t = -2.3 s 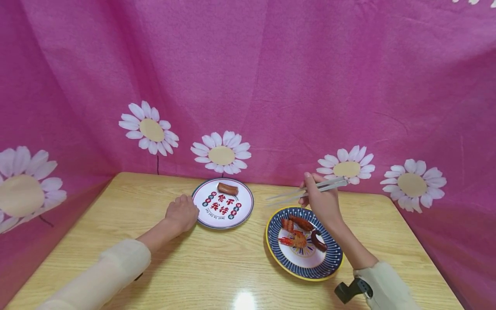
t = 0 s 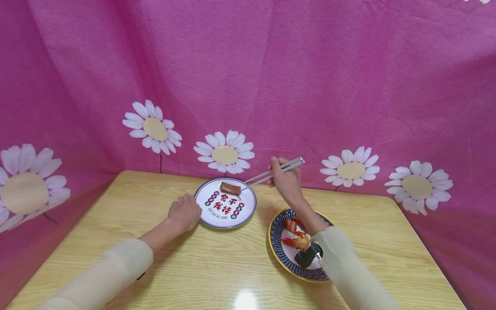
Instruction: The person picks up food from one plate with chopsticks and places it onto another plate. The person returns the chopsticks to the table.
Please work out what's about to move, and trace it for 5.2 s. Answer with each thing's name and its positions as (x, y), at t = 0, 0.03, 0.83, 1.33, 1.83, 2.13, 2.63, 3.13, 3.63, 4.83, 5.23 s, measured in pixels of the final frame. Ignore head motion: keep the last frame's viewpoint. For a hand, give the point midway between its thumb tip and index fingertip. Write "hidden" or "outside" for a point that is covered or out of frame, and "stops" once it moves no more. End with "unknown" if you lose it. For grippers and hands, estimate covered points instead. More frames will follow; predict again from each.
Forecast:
pair of gray chopsticks: (271, 174) (271, 174) (263, 176) (261, 177) (260, 177) (260, 176) (260, 177) (256, 179) (263, 182) (281, 188) (292, 190)
brown slice of pork belly: (231, 189) (231, 189) (231, 189) (231, 189) (231, 189) (231, 189) (230, 188) (228, 188) (235, 193) (244, 196) (250, 197)
right hand: (273, 163) (272, 164) (264, 166) (261, 166) (261, 168) (261, 167) (260, 168) (257, 169) (265, 170) (284, 174) (293, 176)

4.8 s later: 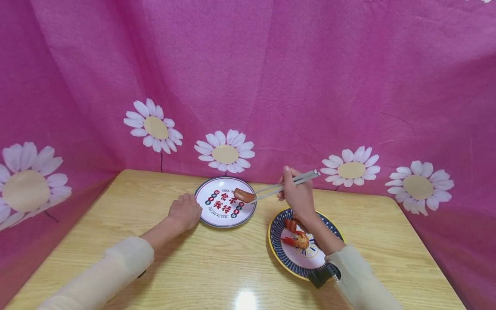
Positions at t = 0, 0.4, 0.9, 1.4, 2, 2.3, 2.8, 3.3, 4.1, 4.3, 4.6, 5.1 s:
pair of gray chopsticks: (281, 187) (292, 190) (308, 192) (327, 197) (343, 209) (348, 216) (354, 224) (359, 231) (358, 239) stops
brown slice of pork belly: (244, 195) (250, 197) (262, 197) (275, 200) (288, 211) (291, 218) (296, 228) (300, 238) (304, 252) (305, 254) stops
right hand: (284, 174) (293, 175) (309, 178) (326, 183) (340, 193) (344, 199) (349, 207) (353, 214) (353, 222) stops

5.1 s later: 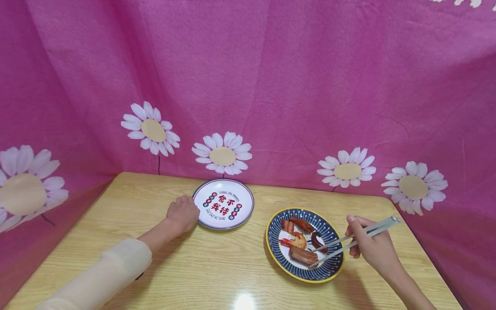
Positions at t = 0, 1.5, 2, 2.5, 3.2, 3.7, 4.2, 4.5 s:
pair of gray chopsticks: (354, 239) (332, 241) (323, 245) (304, 252) (294, 260) (288, 278) (269, 283) (265, 282)
right hand: (346, 222) (324, 226) (317, 230) (297, 237) (287, 251) (278, 273) (271, 296) (270, 300)

